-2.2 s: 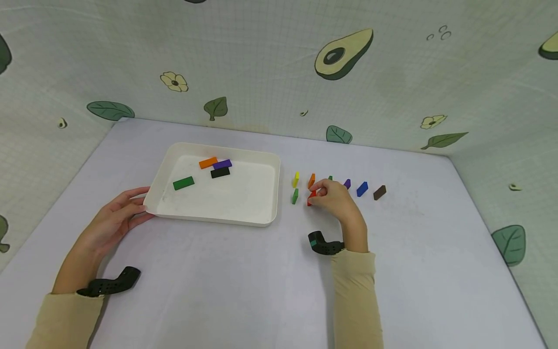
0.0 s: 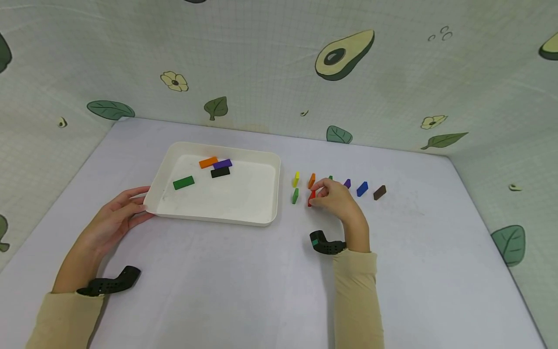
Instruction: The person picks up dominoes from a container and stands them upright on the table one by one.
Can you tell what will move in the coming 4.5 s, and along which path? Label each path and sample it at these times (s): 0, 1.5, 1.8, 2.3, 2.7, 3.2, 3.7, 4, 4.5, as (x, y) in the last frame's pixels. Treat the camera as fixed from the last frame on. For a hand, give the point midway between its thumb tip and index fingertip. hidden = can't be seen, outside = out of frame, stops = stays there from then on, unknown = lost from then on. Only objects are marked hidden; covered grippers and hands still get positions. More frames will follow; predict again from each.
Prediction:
right hand: (314, 197) (295, 186) (279, 188) (257, 190) (242, 185) (228, 177) (223, 169) stops

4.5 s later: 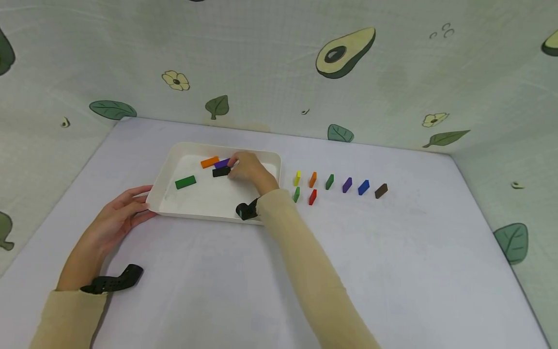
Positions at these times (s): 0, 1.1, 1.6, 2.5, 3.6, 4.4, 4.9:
black domino: (221, 172) (222, 173) (224, 171) (224, 179) (294, 174) (335, 181) (337, 193)
right hand: (227, 171) (227, 173) (229, 171) (229, 177) (301, 175) (343, 181) (344, 191)

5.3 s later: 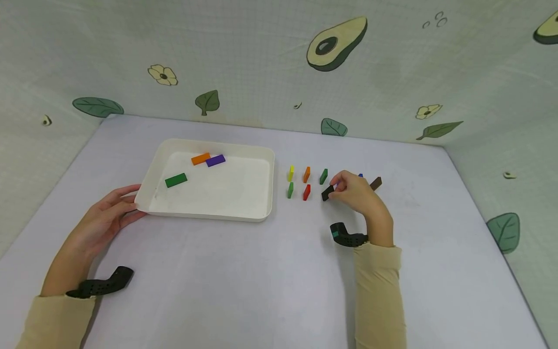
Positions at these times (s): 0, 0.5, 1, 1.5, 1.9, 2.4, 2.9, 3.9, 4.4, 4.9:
right hand: (335, 191) (330, 193) (329, 193) (329, 194) (329, 194) (329, 194) (329, 192) (288, 185) (255, 172) (223, 152)

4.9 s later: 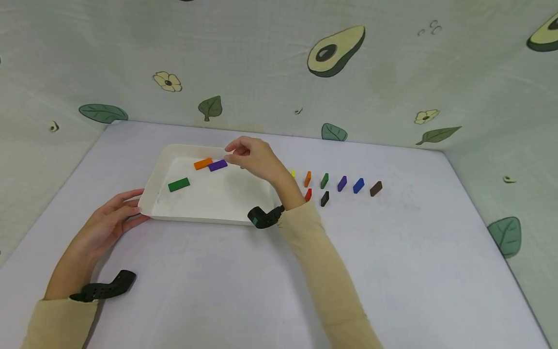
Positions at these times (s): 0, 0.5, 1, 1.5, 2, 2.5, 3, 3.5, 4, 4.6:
orange domino: (203, 164) (203, 164) (198, 162) (199, 163) (195, 173) (198, 181) (203, 182) (206, 178) (211, 177) (223, 179)
purple domino: (218, 165) (218, 165) (218, 165) (209, 176) (214, 181) (219, 188) (226, 189) stops
right hand: (225, 155) (213, 157) (206, 159) (202, 162) (202, 173) (206, 183) (210, 184) (210, 177) (218, 177) (231, 179)

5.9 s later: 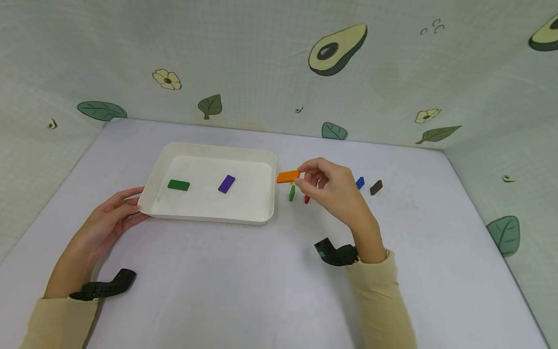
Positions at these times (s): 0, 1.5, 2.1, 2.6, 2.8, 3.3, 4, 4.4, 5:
orange domino: (289, 176) (351, 189) (346, 197) stops
right hand: (300, 179) (362, 189) (357, 196) (353, 197) (353, 198) (352, 198) (352, 197) (352, 192) (338, 182)

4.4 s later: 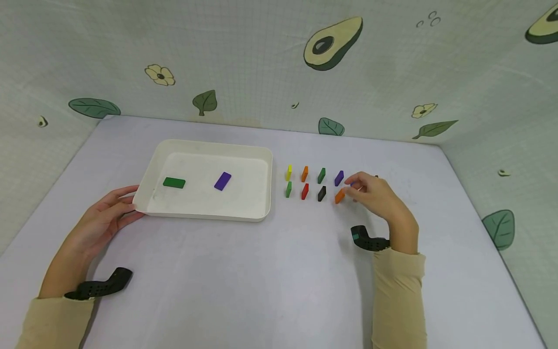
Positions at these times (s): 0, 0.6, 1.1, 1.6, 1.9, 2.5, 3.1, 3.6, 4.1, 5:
right hand: (349, 188) (334, 178) (297, 183) (261, 189) (244, 188) (226, 181) (225, 179) (223, 179) (222, 182) (223, 188)

